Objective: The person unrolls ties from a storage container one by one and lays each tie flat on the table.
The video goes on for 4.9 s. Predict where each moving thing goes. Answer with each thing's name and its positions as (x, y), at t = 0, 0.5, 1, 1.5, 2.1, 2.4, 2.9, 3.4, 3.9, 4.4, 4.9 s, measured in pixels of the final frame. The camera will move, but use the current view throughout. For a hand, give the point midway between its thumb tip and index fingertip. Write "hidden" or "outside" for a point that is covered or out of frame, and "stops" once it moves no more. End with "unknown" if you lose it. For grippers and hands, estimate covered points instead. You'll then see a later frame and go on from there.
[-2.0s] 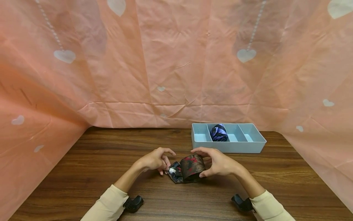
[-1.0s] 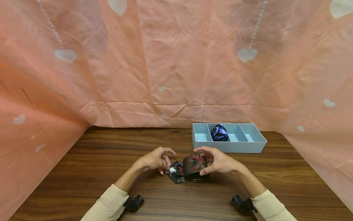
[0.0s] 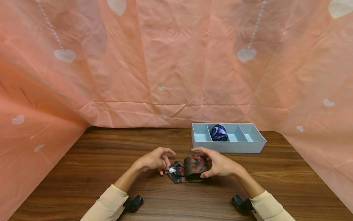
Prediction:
brown floral tie: (191, 169) (191, 169) (191, 169) (191, 169) (191, 169) (191, 169) (192, 169) (193, 170) (195, 170) (197, 170) (199, 170)
right hand: (199, 162) (200, 161) (200, 162) (200, 162) (203, 158) (203, 159) (204, 158) (208, 159) (214, 159) (219, 160) (224, 160)

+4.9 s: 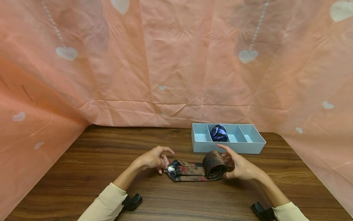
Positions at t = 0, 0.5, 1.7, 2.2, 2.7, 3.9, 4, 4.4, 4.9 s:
right hand: (224, 160) (224, 157) (220, 156) (218, 158) (216, 160) (219, 164) (219, 164) (220, 163) (219, 166)

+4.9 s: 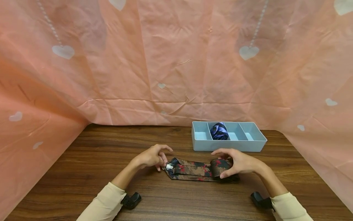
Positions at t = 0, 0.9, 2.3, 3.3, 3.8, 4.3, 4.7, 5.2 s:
brown floral tie: (202, 170) (200, 170) (205, 170) (212, 171) stops
right hand: (219, 165) (215, 166) (229, 157) (247, 164) (249, 167) (252, 162) stops

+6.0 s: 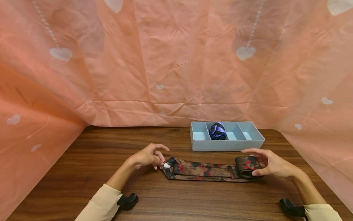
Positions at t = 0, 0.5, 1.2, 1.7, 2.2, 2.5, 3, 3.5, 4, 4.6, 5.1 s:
brown floral tie: (211, 171) (202, 169) (176, 161) (160, 160) (150, 162) stops
left hand: (169, 157) (160, 151) (138, 144) (121, 142) (114, 144) (114, 147) (113, 152) (112, 153) (111, 154) stops
right hand: (250, 162) (240, 155) (213, 149) (195, 148) (185, 151) (186, 154) (188, 157) stops

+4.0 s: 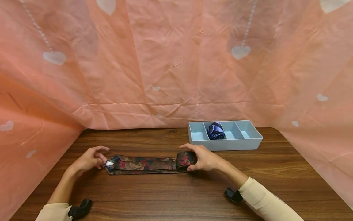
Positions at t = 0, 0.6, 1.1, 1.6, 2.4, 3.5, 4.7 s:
brown floral tie: (150, 165) (151, 164) (151, 164) (151, 164) (153, 165) (157, 165) (159, 165)
right hand: (187, 158) (188, 157) (188, 156) (190, 156) (196, 153) (203, 152) (206, 156)

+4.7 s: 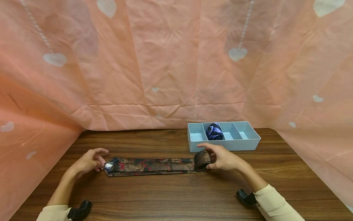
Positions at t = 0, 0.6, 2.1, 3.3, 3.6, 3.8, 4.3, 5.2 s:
brown floral tie: (158, 166) (159, 165) (160, 165) (163, 166) (164, 166) (165, 166) (168, 166) (168, 165)
right hand: (205, 157) (205, 156) (209, 155) (215, 152) (218, 153) (219, 154) (224, 155) (223, 157)

